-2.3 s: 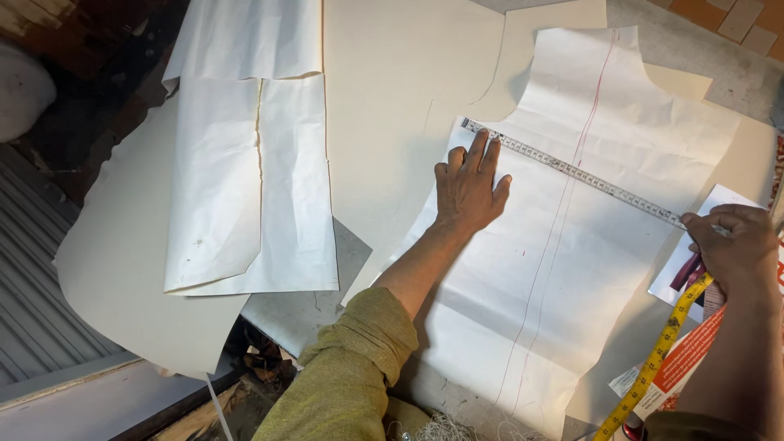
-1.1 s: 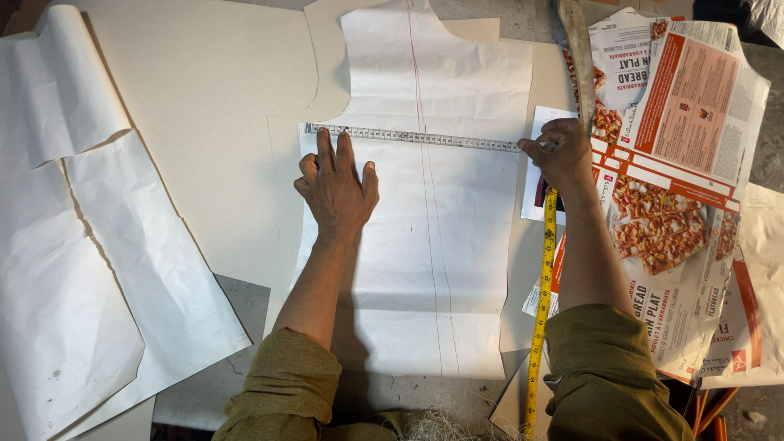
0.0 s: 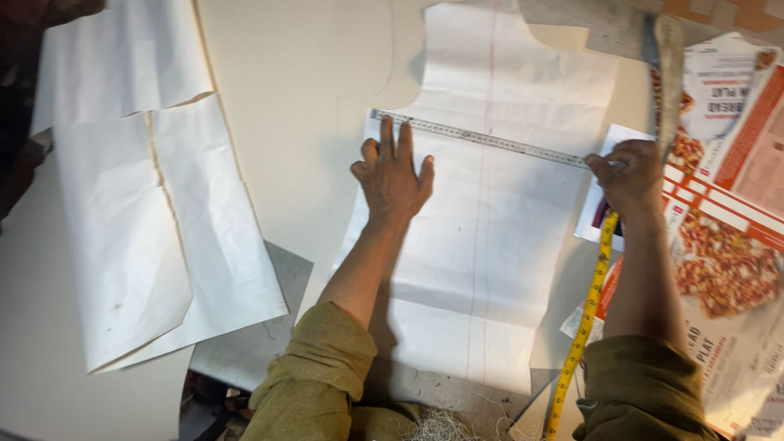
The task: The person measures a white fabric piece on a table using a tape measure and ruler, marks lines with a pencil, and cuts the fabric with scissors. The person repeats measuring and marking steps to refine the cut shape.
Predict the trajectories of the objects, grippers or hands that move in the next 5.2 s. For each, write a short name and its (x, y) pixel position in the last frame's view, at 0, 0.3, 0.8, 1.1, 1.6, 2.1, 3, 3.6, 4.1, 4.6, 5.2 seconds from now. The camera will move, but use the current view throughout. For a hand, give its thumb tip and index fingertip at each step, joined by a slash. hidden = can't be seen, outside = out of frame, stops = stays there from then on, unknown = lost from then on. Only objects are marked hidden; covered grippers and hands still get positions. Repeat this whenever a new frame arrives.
yellow and white tape measure: (557, 156) (559, 154) (538, 162) (472, 173) (454, 167) (414, 143) (410, 148) (410, 137) (405, 135) stops
left hand: (427, 162)/(404, 127) (428, 161)/(404, 126) (401, 172)/(387, 144) (391, 243)/(388, 233) (431, 209)/(422, 190) (393, 179)/(380, 149) (378, 131)/(385, 95) (368, 115)/(361, 108) (358, 115)/(356, 106) (364, 116)/(357, 107) (363, 122)/(371, 123)
right hand: (588, 159)/(617, 150) (591, 156)/(604, 161) (561, 167)/(575, 168) (457, 189)/(468, 187) (417, 145)/(431, 144) (380, 108)/(389, 110) (389, 111)/(393, 117) (387, 118)/(402, 121) (386, 119)/(397, 123) (390, 120)/(399, 123) (386, 117)/(396, 116)

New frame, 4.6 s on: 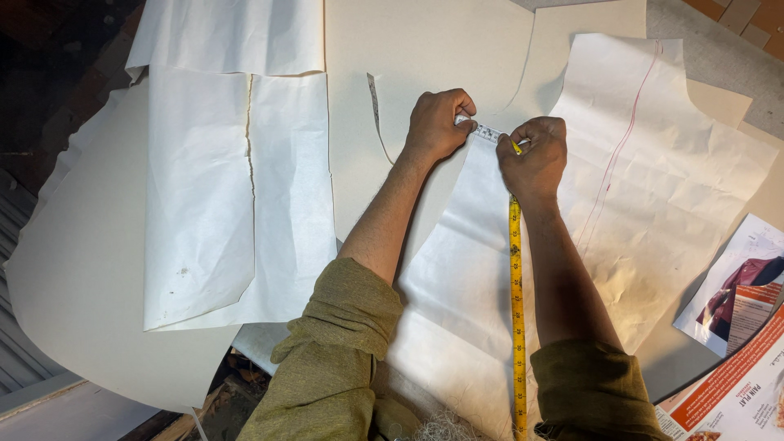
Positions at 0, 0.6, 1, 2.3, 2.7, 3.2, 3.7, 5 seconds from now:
yellow and white tape measure: (516, 159) (515, 162) (593, 178) (588, 174) stops
left hand: (473, 127)/(470, 116) (477, 137)/(483, 139) (482, 140)/(482, 139) (481, 136)/(481, 137) stops
right hand: (503, 140)/(513, 146) (501, 137)/(514, 139) (654, 203)/(656, 216) (647, 224)/(634, 209) (643, 216)/(610, 191) (642, 206)/(618, 192) stops

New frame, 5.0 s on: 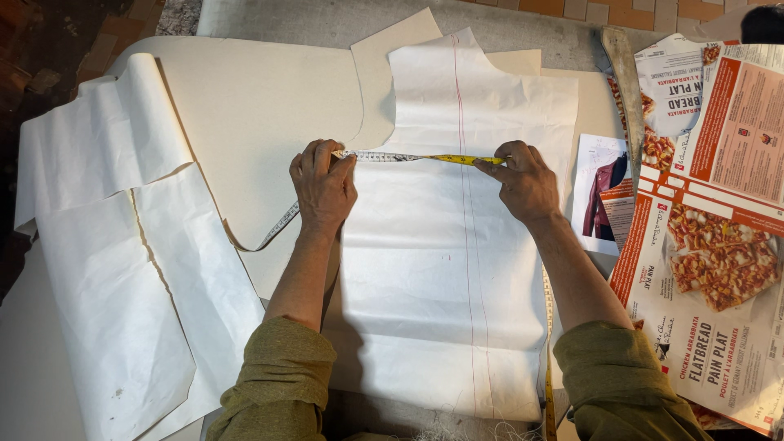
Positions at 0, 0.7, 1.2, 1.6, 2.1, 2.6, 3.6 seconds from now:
yellow and white tape measure: (447, 158) (447, 159) (447, 158) (447, 158) (447, 157) (448, 158) (406, 303)
left hand: (353, 166)/(351, 165) (354, 167)/(353, 165) (353, 167)/(353, 165) (352, 167)/(352, 165) (352, 166)/(352, 164) (352, 166)/(353, 164) (448, 393)/(453, 365)
right hand: (497, 167)/(476, 166) (500, 167)/(477, 166) (496, 166)/(478, 166) (498, 166)/(477, 166) (497, 166)/(479, 165) (496, 167)/(483, 168) (469, 398)/(464, 392)

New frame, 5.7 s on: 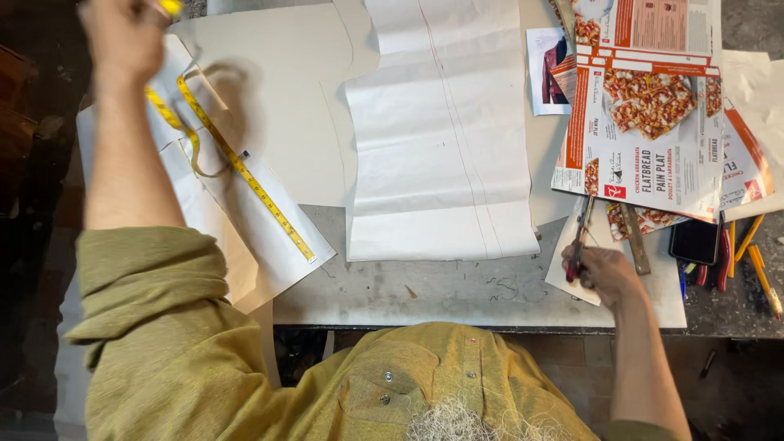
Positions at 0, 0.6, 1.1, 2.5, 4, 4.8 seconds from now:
yellow and white tape measure: (202, 123) (223, 141) stops
white paper garment pattern with red lines: (439, 120) (436, 105) (435, 91) (447, 110) stops
red-handled scissors: (579, 239) (559, 286) (525, 270) (508, 253) (505, 239) (498, 220)
left hand: (147, 3)/outside (444, 191)/(434, 158) (452, 166)/(434, 126) (464, 181)/(451, 142) stops
right hand: (569, 249)/(565, 261) (551, 333)/(544, 326) (554, 288)/(531, 301) (518, 273)/(511, 295) (501, 258)/(504, 282) (488, 232)/(493, 251)

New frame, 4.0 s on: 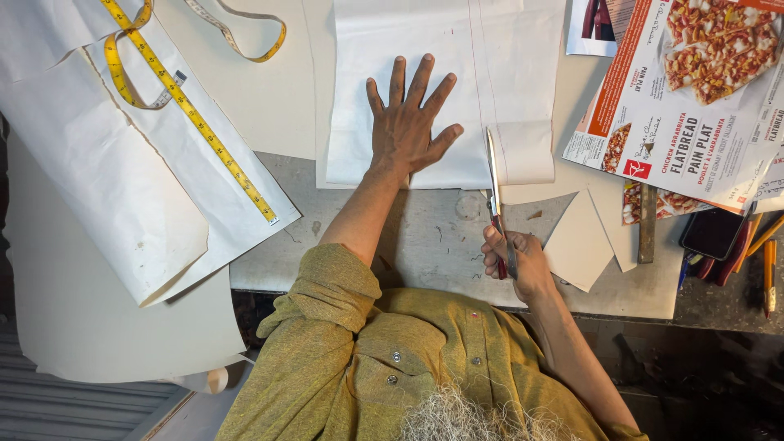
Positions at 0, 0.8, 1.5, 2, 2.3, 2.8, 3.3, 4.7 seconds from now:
white paper garment pattern with red lines: (451, 55) (447, 27) (459, 51) stops
red-handled scissors: (497, 211) (494, 190) (496, 203) (495, 213) (495, 205) (493, 179) (490, 160) (482, 103)
left hand: (460, 128)/(450, 78) (465, 125)/(451, 77) (466, 165)/(450, 119) (441, 55)/(433, 2) (444, 59)/(436, 2) (446, 59)/(437, 4) (447, 56)/(436, 5) outside
right hand: (490, 230)/(488, 252) (479, 200)/(481, 220) (490, 216)/(488, 241) (487, 228)/(486, 250) (483, 222)/(481, 243) (481, 192)/(495, 226) (478, 171)/(497, 207) (469, 108)/(494, 146)

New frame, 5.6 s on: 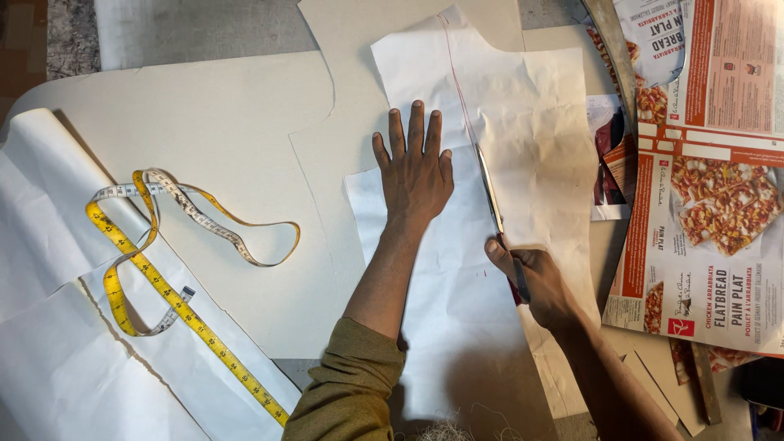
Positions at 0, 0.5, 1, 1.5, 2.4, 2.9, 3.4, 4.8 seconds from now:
red-handled scissors: (501, 229) (491, 206) (493, 210) (486, 186) (476, 158) (470, 137) (464, 121) (456, 88)
left hand: (447, 154)/(434, 114) (447, 152)/(432, 115) (432, 139)/(429, 116) (434, 101)/(435, 57) (434, 97)/(432, 57) (434, 96)/(428, 56) stops
right hand: (490, 244)/(517, 284) (481, 217)/(510, 255) (480, 220)/(511, 255) (478, 189)/(501, 226) (467, 162)/(484, 197) (459, 140)/(476, 174) (452, 123)/(470, 167) (440, 93)/(463, 131)

